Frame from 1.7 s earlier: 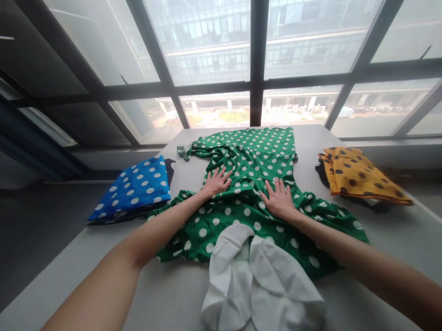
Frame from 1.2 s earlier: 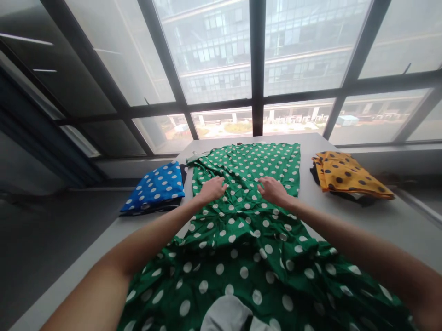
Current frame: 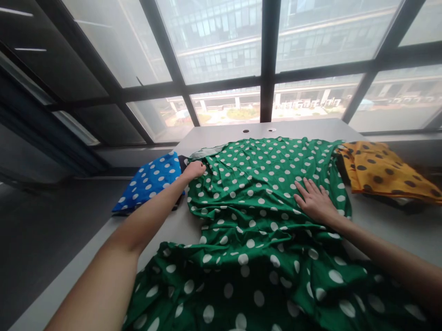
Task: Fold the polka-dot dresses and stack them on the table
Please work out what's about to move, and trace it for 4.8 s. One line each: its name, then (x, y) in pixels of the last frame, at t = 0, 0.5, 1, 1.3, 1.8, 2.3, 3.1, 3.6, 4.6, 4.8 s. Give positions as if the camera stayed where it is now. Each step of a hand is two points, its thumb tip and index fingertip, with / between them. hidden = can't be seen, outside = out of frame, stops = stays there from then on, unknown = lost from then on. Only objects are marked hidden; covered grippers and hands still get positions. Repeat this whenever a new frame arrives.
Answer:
green polka-dot dress with white collar: (259, 225) (262, 223) (260, 223) (260, 199) (263, 200) (268, 212) (267, 221) (270, 225) (272, 230) (276, 237)
left hand: (205, 167)/(204, 169) (217, 162)/(214, 155) (239, 197)/(235, 184) (237, 168)/(234, 161) (248, 185)/(247, 175) (240, 224)/(242, 207) (204, 259)/(207, 236) (177, 262)/(181, 239) (205, 293)/(210, 264) outside/(233, 304)
right hand: (296, 194)/(296, 182) (296, 195)/(296, 183) (284, 197)/(291, 183) (279, 169)/(283, 161) (275, 187)/(279, 176) (309, 227)/(306, 207) (321, 282)/(309, 249) (367, 277)/(351, 247) (408, 317)/(390, 277) outside/(380, 288)

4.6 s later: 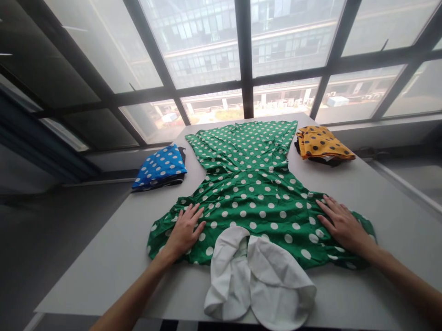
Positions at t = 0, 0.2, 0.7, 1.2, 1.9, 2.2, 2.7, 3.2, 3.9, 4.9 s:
green polka-dot dress with white collar: (247, 184) (248, 184) (248, 185) (248, 186) (246, 186) (247, 185) (246, 183) (246, 184) (247, 184) (260, 183)
left hand: (206, 222)/(208, 210) (223, 236)/(224, 225) (242, 263)/(252, 252) (250, 268)/(261, 251) (203, 228)/(207, 218) (182, 224)/(182, 215) (169, 232)/(158, 226) unknown
right hand: (320, 216)/(316, 202) (312, 217)/(306, 203) (292, 233)/(283, 225) (268, 263)/(260, 263) (266, 291)/(246, 268) (265, 259)/(251, 246) (274, 228)/(269, 215) (275, 227)/(271, 216) (273, 224)/(267, 217) (279, 200)/(283, 199)

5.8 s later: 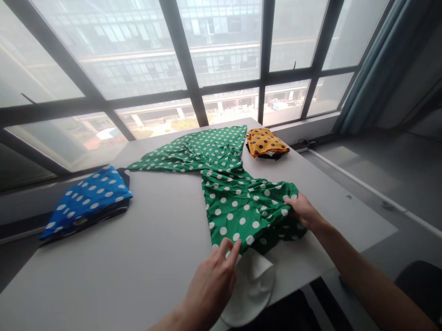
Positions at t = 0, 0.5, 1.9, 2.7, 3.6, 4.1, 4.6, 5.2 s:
left hand: (220, 274)/(241, 242) (223, 261)/(240, 248) (226, 325)/(248, 287) (218, 249)/(227, 242) (206, 235)/(218, 228) (236, 304)/(256, 303) (222, 319)/(244, 318) (215, 274)/(233, 260)
right hand: (282, 201)/(284, 193) (284, 183)/(288, 171) (273, 243)/(264, 235) (264, 279)/(260, 265) unknown

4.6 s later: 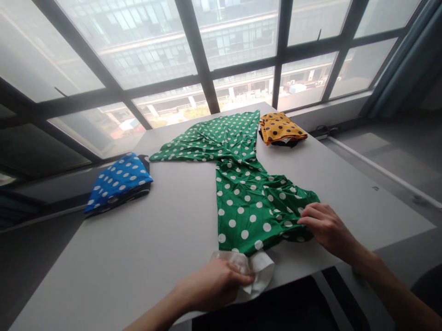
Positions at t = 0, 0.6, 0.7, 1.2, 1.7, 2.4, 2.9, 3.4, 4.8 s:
green polka-dot dress with white collar: (240, 173) (240, 171) (240, 170) (240, 171) (243, 176) (250, 168) (253, 173) (256, 179) (257, 191)
left hand: (233, 290)/(254, 292) (227, 252)/(244, 241) (231, 212)/(240, 210) (250, 202)/(255, 189) (270, 209)/(268, 191) (217, 151)/(218, 146) (197, 168)/(196, 162) (205, 204)/(194, 193) (183, 185)/(183, 177)
right hand: (305, 221)/(299, 226) (302, 228)/(299, 233) (296, 214)/(291, 218) (267, 208)/(267, 191) (292, 200)/(280, 187) (293, 195)/(282, 180) (278, 189)/(284, 175) (303, 191)/(297, 177) (291, 181)/(300, 171)

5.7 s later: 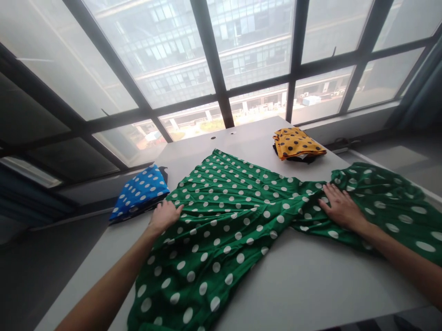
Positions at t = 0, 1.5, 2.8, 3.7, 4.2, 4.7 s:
green polka-dot dress with white collar: (276, 207) (255, 214) (250, 198) (245, 199) (240, 203) (241, 202)
left hand: (185, 204)/(176, 203) (213, 226)/(218, 211) (166, 192)/(174, 190) (195, 175)/(190, 181) (194, 175)/(191, 181) (196, 175)/(192, 177)
right hand: (320, 199)/(323, 186) outside/(192, 321) (216, 161)/(221, 167) (222, 161)/(221, 163) (219, 154)/(223, 153) (215, 150)/(220, 152)

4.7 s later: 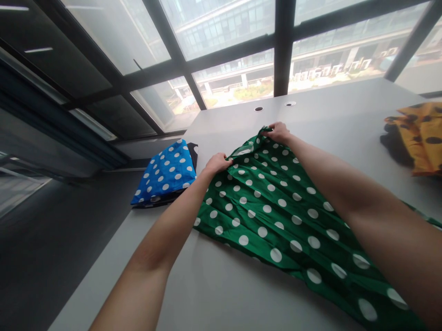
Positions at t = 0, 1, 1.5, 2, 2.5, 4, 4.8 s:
green polka-dot dress with white collar: (294, 216) (383, 251) (388, 252) (400, 260) (370, 250) (365, 288) (361, 284)
left hand: (233, 162)/(228, 162) (271, 168)/(271, 159) (329, 165)/(328, 166) (346, 205)/(353, 192) (272, 157)/(272, 148) (252, 170)/(248, 159) (290, 200)/(289, 181)
right hand: (265, 128)/(270, 131) outside outside (388, 243)/(378, 217) (370, 253)/(364, 224) (354, 255)/(347, 225) unknown

